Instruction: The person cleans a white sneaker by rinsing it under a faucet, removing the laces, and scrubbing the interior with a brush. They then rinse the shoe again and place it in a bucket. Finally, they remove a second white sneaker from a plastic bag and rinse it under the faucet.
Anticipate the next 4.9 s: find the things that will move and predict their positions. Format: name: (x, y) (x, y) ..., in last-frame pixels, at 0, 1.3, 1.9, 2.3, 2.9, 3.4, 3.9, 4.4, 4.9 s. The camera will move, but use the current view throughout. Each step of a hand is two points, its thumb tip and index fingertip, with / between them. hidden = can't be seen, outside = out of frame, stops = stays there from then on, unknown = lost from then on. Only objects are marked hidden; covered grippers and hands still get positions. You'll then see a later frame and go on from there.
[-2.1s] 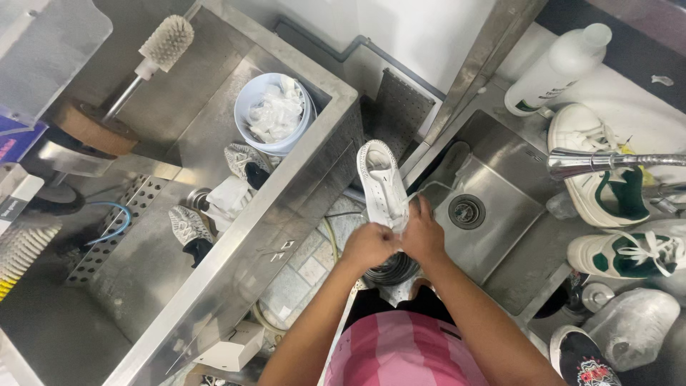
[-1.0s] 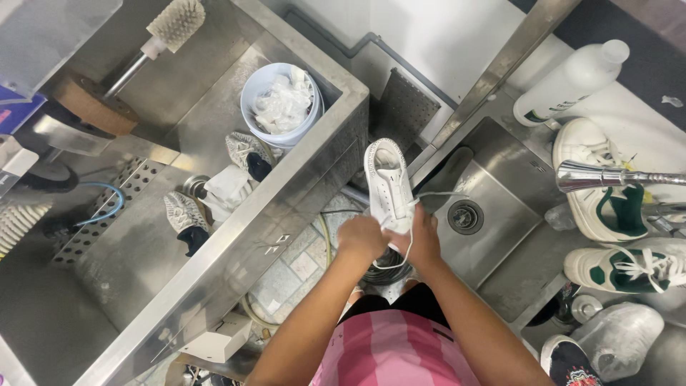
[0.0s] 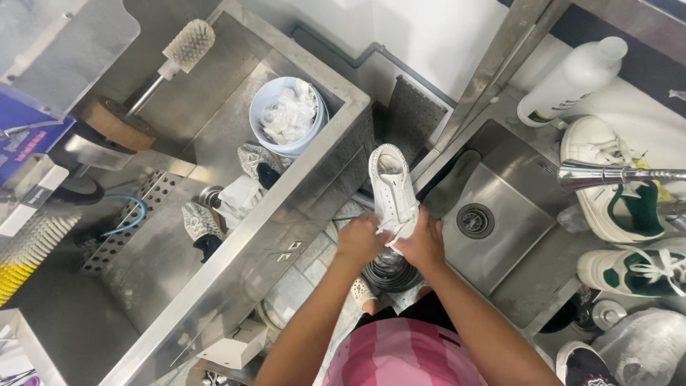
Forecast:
white shoelace: (394, 231) (506, 224) (425, 203) (418, 205) (376, 231) (427, 207) (392, 228) (427, 205) (501, 203)
left hand: (391, 235)/(375, 226) (485, 241)/(487, 240) (401, 228)/(402, 223) (404, 248)/(404, 243) (359, 263)/(352, 248) (420, 227)/(415, 228) (385, 248)/(378, 253) (421, 231)/(408, 189) (419, 231)/(407, 189)
right hand: (386, 237)/(418, 205) (439, 237)/(440, 223) (398, 242)/(426, 206) (396, 231)/(426, 199) (391, 235)/(427, 197) (396, 234)/(418, 201) (404, 228)/(426, 192) (426, 211)/(430, 208) (570, 208)/(589, 208)

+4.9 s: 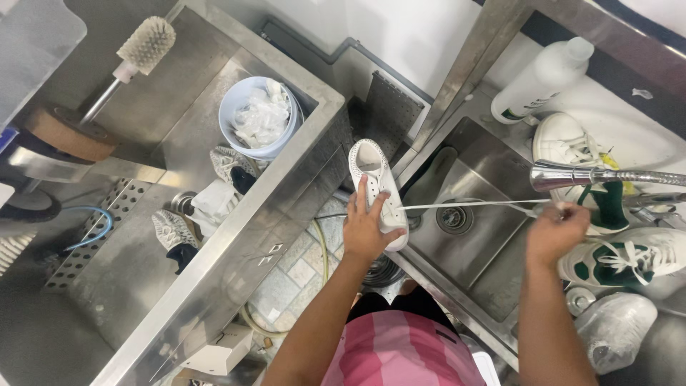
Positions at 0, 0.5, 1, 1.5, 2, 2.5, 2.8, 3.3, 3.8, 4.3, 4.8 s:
white sneaker with patterned heel trim: (378, 193) (379, 193) (379, 196) (378, 193) (376, 188) (397, 220) (403, 229) (438, 251) (441, 236) (438, 237) (436, 249)
white shoelace: (482, 204) (475, 210) (484, 209) (471, 192) (472, 216) (485, 224) stops
light grey insole: hidden hidden hidden hidden hidden hidden hidden (445, 240) (445, 221) (440, 222) (428, 219)
left hand: (404, 237)/(389, 195) (404, 240)/(391, 196) (405, 241)/(388, 197) (401, 238)/(379, 196) (405, 225)/(372, 191) (408, 257)/(373, 213) (389, 246)/(372, 202) (408, 283)/(417, 283) (449, 242)/(445, 220) (452, 243)/(438, 225) (438, 238)/(430, 238)
right hand: (548, 204)/(566, 203) (423, 202)/(428, 202) (443, 211)/(448, 185) (495, 171)/(499, 174) (478, 239)/(487, 235) (398, 217)/(406, 201) (407, 229)/(422, 211) (465, 260)/(461, 244) (459, 253)/(459, 252) (456, 253)/(458, 253) (448, 254)/(459, 225)

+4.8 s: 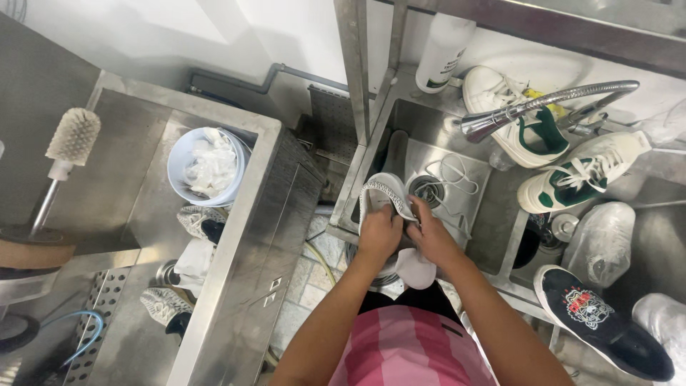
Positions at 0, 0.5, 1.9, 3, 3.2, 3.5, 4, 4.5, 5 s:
white sneaker with patterned heel trim: (399, 225) (427, 216) (483, 214) (490, 198) (491, 193) (485, 189) (453, 165) (423, 220) (384, 213)
light grey insole: (379, 202) (409, 204) (443, 175) (434, 177) stops
left hand: (397, 215)/(392, 217) (420, 231)/(411, 231) (446, 191)/(435, 185) (438, 80)/(447, 63) (447, 180)/(436, 184) (447, 209)/(427, 187) (424, 183)/(413, 177) (369, 230)/(371, 212) (341, 232)/(346, 228)
right hand: (410, 226)/(411, 196) (438, 206)/(443, 185) (500, 217)/(491, 215) (492, 203)/(501, 196) (488, 200)/(478, 195) (484, 199)/(468, 200) (504, 240)/(497, 234) (457, 212)/(450, 200) (445, 196)/(446, 176)

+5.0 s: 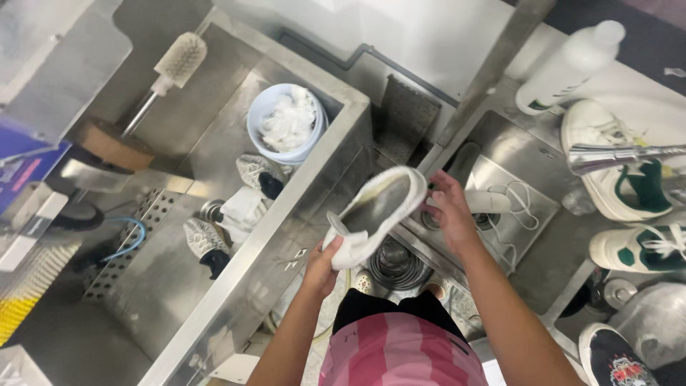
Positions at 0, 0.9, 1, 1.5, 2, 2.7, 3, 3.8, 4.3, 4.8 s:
white sneaker with patterned heel trim: (375, 218) (178, 197) (168, 206) (280, 159) stops
white sneaker with black sole: outside outside outside outside outside (590, 244) (532, 228) (512, 213) (508, 208) (498, 184)
clear plastic bag: outside outside outside outside outside (590, 244) (532, 228) (512, 213) (508, 208) (498, 186)
left hand: (338, 239)/(343, 234) (189, 224)/(166, 231) (177, 231)/(153, 240) (327, 248)/(315, 239) (544, 276)/(524, 243) (488, 238)/(494, 224) (447, 236)/(462, 218) (435, 217)/(443, 206) (439, 205)/(443, 197) (450, 222)/(448, 216)
right hand: (436, 194)/(436, 174) (504, 274)/(513, 265) (540, 288)/(556, 281) (659, 342)/outside outside (592, 265)/(603, 258) (555, 245)/(565, 235) (520, 219)/(533, 203) (528, 201)/(560, 189) (454, 229)/(473, 214)

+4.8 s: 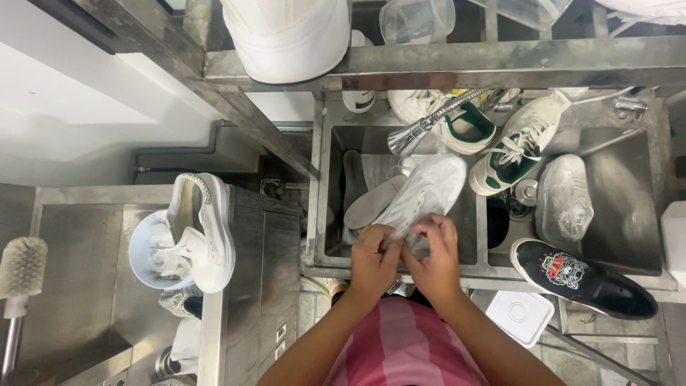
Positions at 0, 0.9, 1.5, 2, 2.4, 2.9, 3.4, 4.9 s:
white sneaker with black sole: (420, 204) (408, 204) (423, 208) (436, 212) (440, 215) (411, 236) (405, 246) (414, 245)
clear plastic bag: (420, 206) (410, 208) (425, 212) (436, 216) (440, 217) (411, 236) (405, 244) (407, 244)
left hand: (397, 241)/(393, 236) (411, 248)/(410, 242) (447, 258)/(439, 263) (451, 269)/(440, 275) (432, 263)/(428, 267) (410, 238)/(404, 223) (408, 260)/(402, 247) (420, 268)/(426, 267)
right hand: (404, 246)/(416, 229) (420, 230)/(422, 216) (455, 227)/(452, 213) (472, 210)/(470, 206) (470, 205)/(469, 207) (426, 265)/(419, 260) (424, 254)/(416, 252) (444, 219)/(435, 229)

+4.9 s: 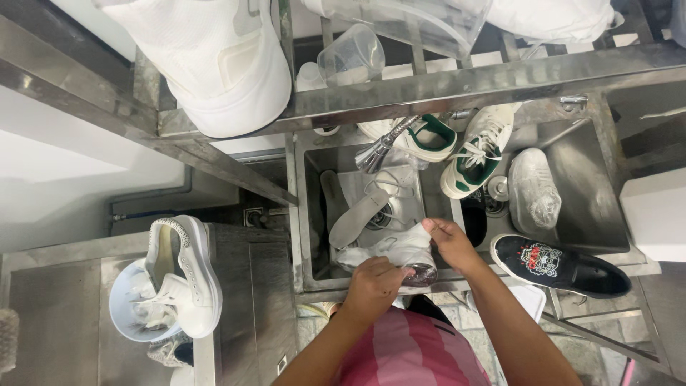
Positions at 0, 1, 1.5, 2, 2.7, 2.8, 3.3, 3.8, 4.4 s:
white sneaker with black sole: (394, 253) (393, 249) (399, 247) (391, 235) (421, 243) (427, 236) (436, 225) (436, 220) (525, 242)
clear plastic bag: (388, 253) (386, 248) (392, 249) (380, 235) (386, 252) (385, 245) (386, 223) (383, 222) (344, 226)
left hand: (404, 275)/(409, 273) (391, 264)/(390, 264) (408, 279)/(396, 275) (397, 269)/(389, 264) (359, 264)/(356, 262) (360, 258)/(357, 254) (401, 261)/(403, 245) (384, 252)/(395, 247) (313, 237)/(315, 232)
right hand: (424, 221)/(418, 233) (400, 238)/(408, 238) (407, 226)/(413, 231) (408, 220)/(419, 226) (483, 200)/(482, 209) (492, 205)/(485, 202) (482, 212)/(473, 207) (488, 205)/(480, 199) (599, 208)/(584, 198)

